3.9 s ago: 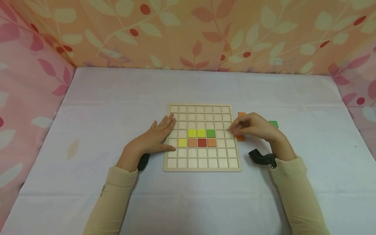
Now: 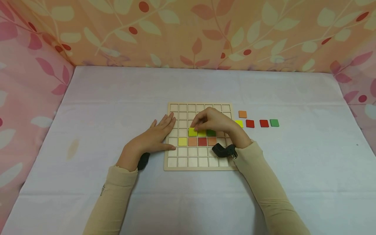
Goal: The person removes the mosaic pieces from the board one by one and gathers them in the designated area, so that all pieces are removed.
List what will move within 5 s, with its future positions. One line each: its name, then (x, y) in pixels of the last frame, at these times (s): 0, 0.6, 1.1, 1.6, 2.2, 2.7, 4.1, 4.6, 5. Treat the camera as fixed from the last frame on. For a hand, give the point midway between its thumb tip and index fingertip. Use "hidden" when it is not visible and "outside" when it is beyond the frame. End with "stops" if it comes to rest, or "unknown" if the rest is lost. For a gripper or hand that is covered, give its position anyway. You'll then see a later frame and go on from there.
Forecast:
yellow square mosaic tile: (193, 132) (195, 132) (202, 133) (206, 135) (211, 137) (220, 134) (233, 132) (245, 133) (253, 134)
right hand: (192, 129) (195, 129) (201, 130) (206, 133) (211, 134) (220, 131) (234, 129) (247, 130) (255, 132)

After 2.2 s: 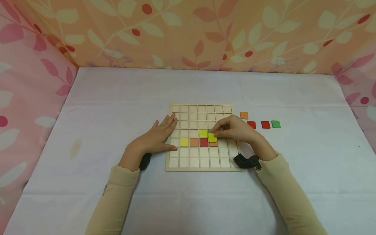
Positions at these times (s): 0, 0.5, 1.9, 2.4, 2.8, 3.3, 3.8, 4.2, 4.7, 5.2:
yellow square mosaic tile: (213, 138) (222, 135) (235, 133) (247, 133) (254, 135) (257, 135) (256, 136) (254, 136) stops
right hand: (213, 135) (222, 132) (236, 130) (248, 131) (256, 133) stops

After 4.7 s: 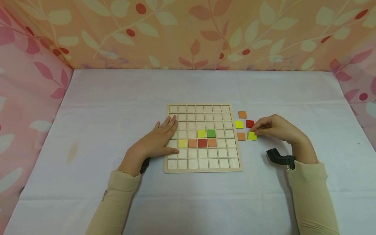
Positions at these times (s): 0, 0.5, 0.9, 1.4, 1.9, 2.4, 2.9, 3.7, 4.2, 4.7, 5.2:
right hand: (254, 134) (254, 133) (255, 132) (252, 132) (236, 130) (223, 131) (213, 131) (203, 130) stops

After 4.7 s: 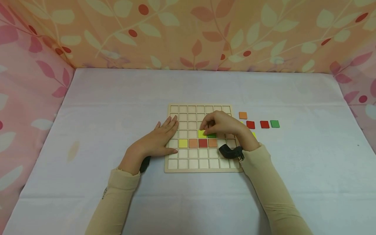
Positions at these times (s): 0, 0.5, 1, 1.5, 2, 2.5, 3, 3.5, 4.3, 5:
yellow square mosaic tile: (202, 134) (202, 134) (203, 134) (203, 134) (204, 132) (206, 133) (215, 133) (223, 135) (237, 139) (247, 139)
right hand: (202, 132) (201, 132) (202, 132) (203, 132) (204, 130) (207, 130) (218, 131) (226, 133) (240, 137) (250, 137)

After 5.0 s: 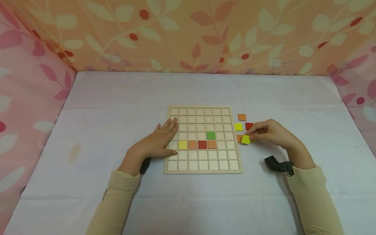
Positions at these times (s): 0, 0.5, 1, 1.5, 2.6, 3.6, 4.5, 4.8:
yellow square mosaic tile: (246, 140) (255, 137) (264, 137) stops
right hand: (249, 138) (258, 135) (266, 135) (267, 134) (266, 133) (257, 134) (234, 136) (224, 135)

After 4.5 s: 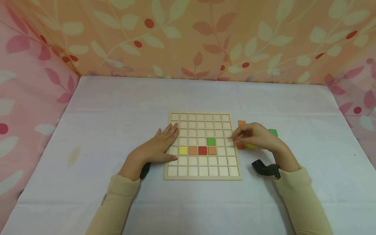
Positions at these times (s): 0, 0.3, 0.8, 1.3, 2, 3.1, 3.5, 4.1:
right hand: (234, 141) (224, 140) (213, 140) (212, 140) (211, 141) (212, 141) stops

